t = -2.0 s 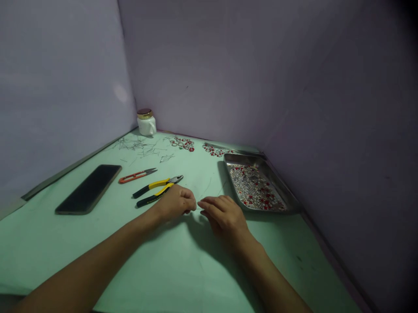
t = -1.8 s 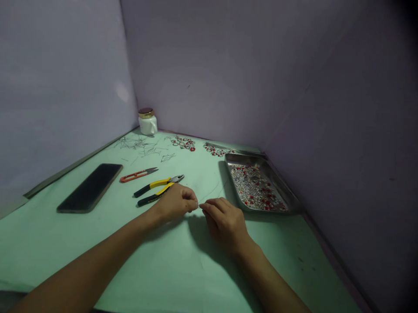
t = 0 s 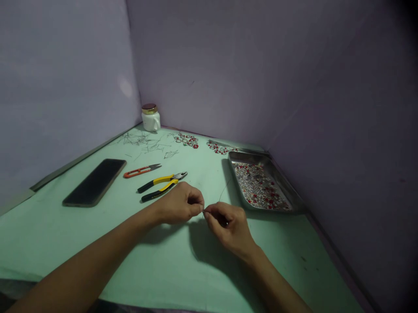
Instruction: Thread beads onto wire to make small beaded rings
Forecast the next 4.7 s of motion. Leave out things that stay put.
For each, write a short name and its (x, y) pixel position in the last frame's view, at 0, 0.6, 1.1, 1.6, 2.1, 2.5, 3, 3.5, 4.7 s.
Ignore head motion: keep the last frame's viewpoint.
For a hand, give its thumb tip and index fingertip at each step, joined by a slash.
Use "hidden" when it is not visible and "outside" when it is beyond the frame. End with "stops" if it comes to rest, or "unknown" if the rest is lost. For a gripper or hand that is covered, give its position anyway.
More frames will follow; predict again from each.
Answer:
thin wire with beads: (204, 210) (207, 212) (209, 204) (209, 204) (209, 205) (205, 209) (207, 210) (210, 218) (209, 209)
left hand: (201, 210)/(202, 214) (207, 211)/(204, 215) (209, 203)/(211, 200) (205, 207)/(206, 206) (208, 204)/(207, 206) (202, 208)/(203, 213) (202, 210)/(202, 215) (204, 217)/(204, 219) (206, 214)/(207, 219)
right hand: (207, 215)/(204, 218) (209, 216)/(216, 219) (211, 201)/(209, 203) (211, 201)/(209, 204) (210, 204)/(209, 206) (206, 212)/(205, 213) (209, 213)/(208, 215) (212, 218)/(212, 219) (213, 213)/(214, 217)

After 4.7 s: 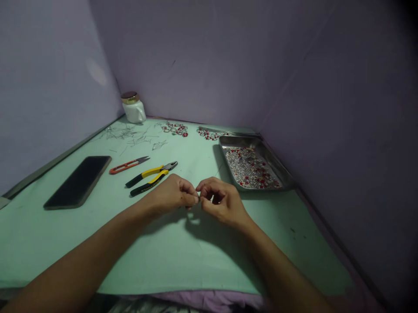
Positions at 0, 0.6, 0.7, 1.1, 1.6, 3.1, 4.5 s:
left hand: (197, 201)/(197, 205) (196, 192)/(195, 196) (196, 193)/(195, 197) (192, 202)/(194, 207) (193, 203)/(195, 205) (196, 202)/(197, 204) (196, 191)/(198, 192)
right hand: (203, 199)/(204, 203) (200, 191)/(199, 190) (200, 192)/(199, 192) (201, 202)/(199, 204) (203, 204)/(199, 205) (205, 203)/(202, 204) (204, 196)/(202, 200)

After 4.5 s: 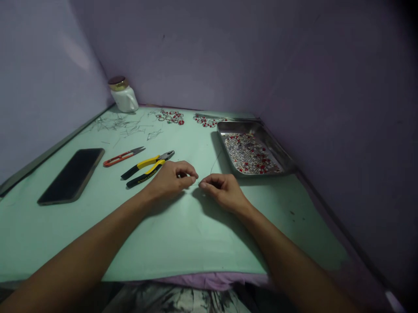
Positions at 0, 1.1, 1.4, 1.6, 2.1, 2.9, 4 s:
thin wire with beads: (199, 184) (190, 182) (191, 187) (192, 185) (192, 186) (191, 184) (190, 183)
left hand: (193, 180)/(196, 181) (187, 184)/(185, 185) stops
right hand: (202, 185)/(200, 189) (230, 160)/(223, 164) (225, 169)/(215, 161) (218, 170)/(207, 167) (209, 170)/(210, 174) (214, 161)/(215, 164) (198, 174)/(201, 180)

